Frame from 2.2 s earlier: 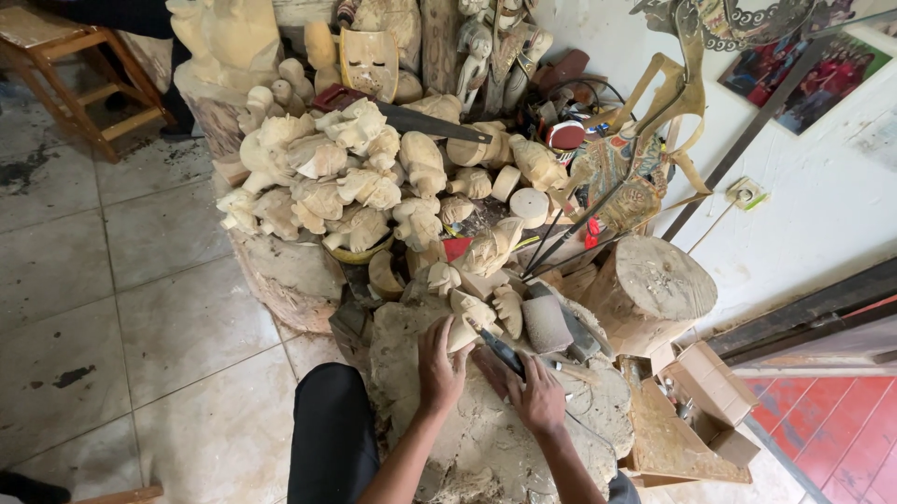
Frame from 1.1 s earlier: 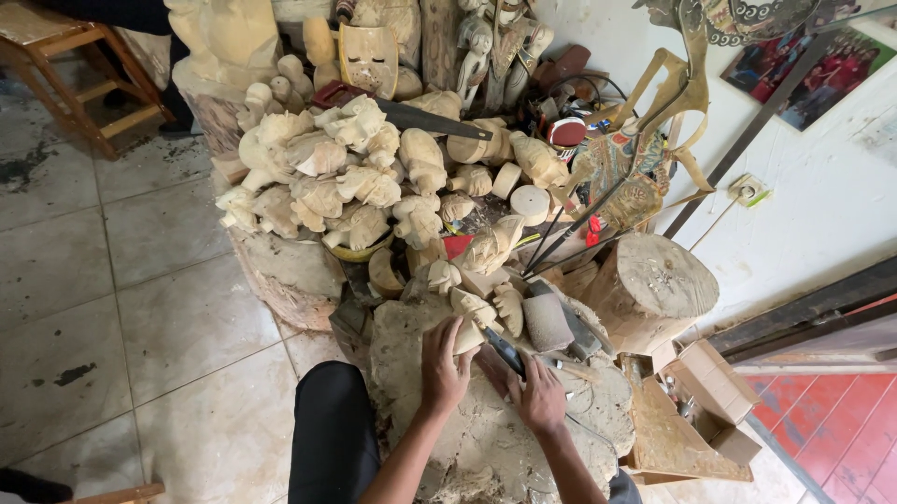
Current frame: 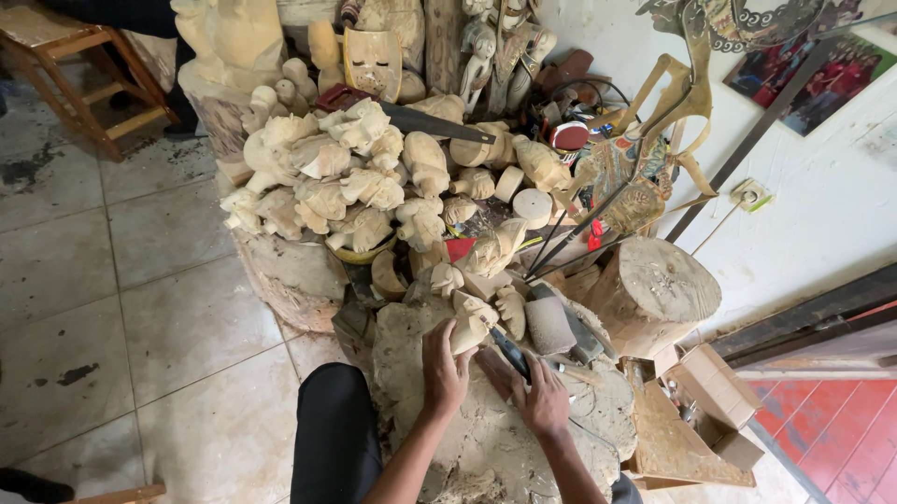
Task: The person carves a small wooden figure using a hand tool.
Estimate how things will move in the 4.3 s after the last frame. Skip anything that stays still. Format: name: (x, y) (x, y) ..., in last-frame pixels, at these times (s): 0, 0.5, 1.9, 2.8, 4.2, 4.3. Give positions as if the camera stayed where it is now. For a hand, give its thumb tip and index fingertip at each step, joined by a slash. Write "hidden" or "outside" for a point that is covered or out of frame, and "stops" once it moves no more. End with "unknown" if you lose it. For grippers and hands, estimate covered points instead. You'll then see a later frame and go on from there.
small carved wooden head figure: (471, 325) (467, 326) (442, 319) (459, 322) (455, 328) (454, 327)
left hand: (473, 347)/(454, 319) (473, 345)/(437, 320) (441, 320)/(433, 309) (450, 330)/(445, 312) (433, 321)/(437, 316) (431, 321)/(436, 315)
right hand: (516, 375)/(527, 351) (514, 373)/(525, 351) (512, 377)/(521, 353) (508, 373)/(518, 349) (499, 359)/(513, 337) (499, 359)/(512, 337)

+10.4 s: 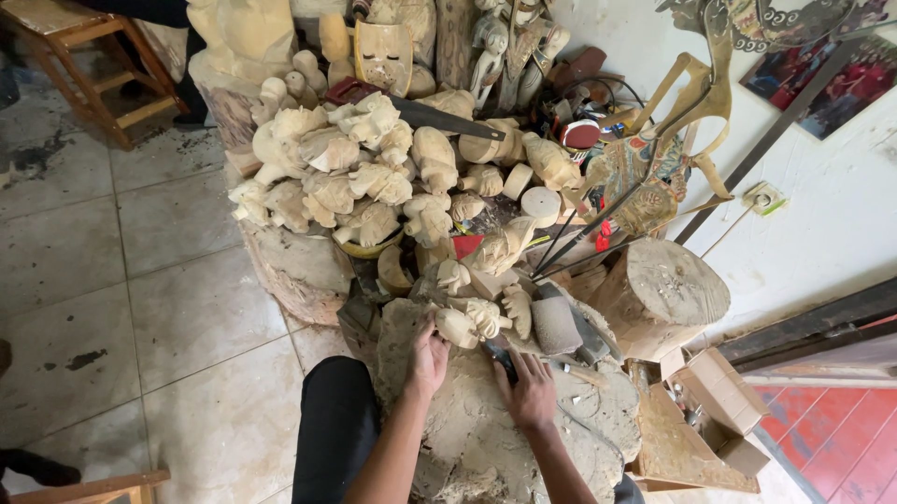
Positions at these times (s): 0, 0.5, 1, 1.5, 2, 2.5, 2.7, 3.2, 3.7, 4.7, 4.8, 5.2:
small carved wooden head figure: (455, 328) (456, 329) (456, 327) (456, 330) (457, 330) (459, 331) (460, 335) (463, 331) (453, 334) (456, 327) (458, 332) (473, 343)
left hand: (431, 319)/(437, 306) (431, 320)/(437, 308) (432, 317)/(440, 307) (432, 319)/(439, 308) (433, 319)/(442, 309) (433, 321)/(443, 312) (436, 321)/(446, 314) (433, 319)/(444, 314) (424, 323)/(446, 311) (439, 327)/(433, 328) (442, 332)/(436, 333) (463, 336)/(454, 341)

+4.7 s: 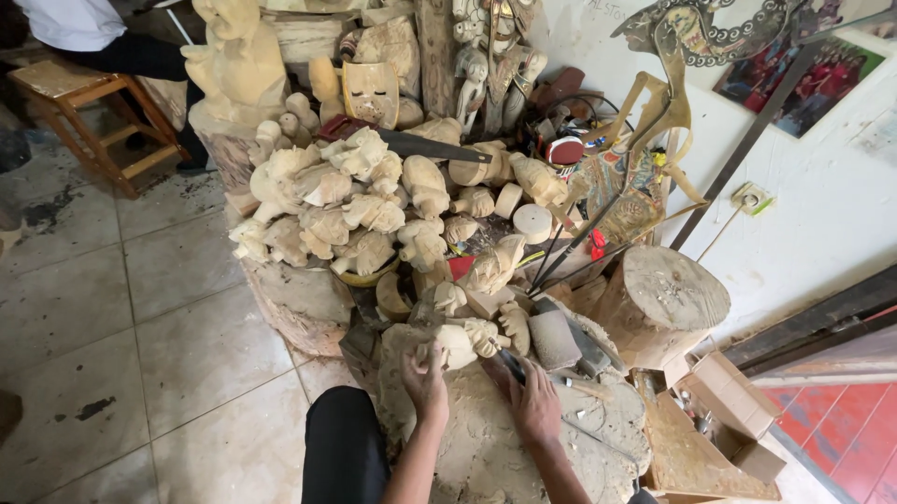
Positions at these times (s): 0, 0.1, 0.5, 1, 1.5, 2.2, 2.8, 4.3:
small carved wooden head figure: (454, 346) (457, 351) (472, 361) (466, 362) (465, 363) (480, 339) (448, 364) hidden
dark blue rotary carving tool: (512, 365) (513, 366) (507, 361) (507, 356) (509, 350) (525, 353) (533, 351) (539, 348)
wooden figure with ridged crest: (514, 326) (514, 326) (514, 326) (514, 326) (514, 326) (514, 326) hidden (501, 362)
left hand: (435, 347)/(430, 348) (439, 351)/(434, 353) (460, 355)/(452, 360) (455, 358)/(448, 354) (456, 360)/(448, 351) (493, 350)/(486, 326) (504, 333)/(501, 316) (480, 338)/(476, 337)
right hand: (507, 377)/(520, 357) (509, 379)/(520, 359) (501, 380)/(506, 353) (513, 379)/(523, 350) (504, 379)/(525, 346) (530, 384)/(542, 352) (536, 382)/(549, 351) (536, 383)/(556, 353)

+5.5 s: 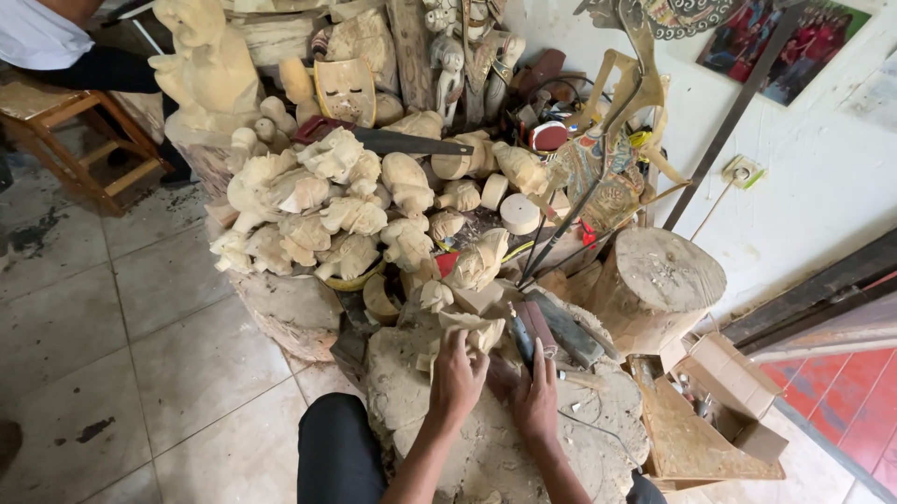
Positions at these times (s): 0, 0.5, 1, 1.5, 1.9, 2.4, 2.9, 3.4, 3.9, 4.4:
dark blue rotary carving tool: (524, 344) (524, 342) (512, 346) (505, 357) (503, 359) (503, 361) (493, 371) (504, 367) stops
wooden figure with ridged crest: (474, 333) (474, 330) (466, 322) (461, 341) (457, 340) (456, 339) (459, 341) (456, 344) (458, 342) (467, 336)
left hand: (479, 350)/(469, 331) (483, 345)/(470, 327) (457, 342)/(455, 326) (434, 351)/(434, 334) (441, 358)/(434, 341) (434, 354)/(415, 328) (431, 354)/(428, 332) (431, 360)/(429, 336) (460, 359)/(434, 336) (465, 352)/(444, 333)
right hand: (525, 373)/(538, 340) (525, 372)/(539, 341) (518, 376)/(528, 344) (505, 376)/(522, 348) (503, 374)/(517, 354) (501, 375)/(512, 354) (492, 382)/(504, 364) (498, 377)/(513, 356) (499, 376)/(511, 353) (495, 370)/(512, 352)

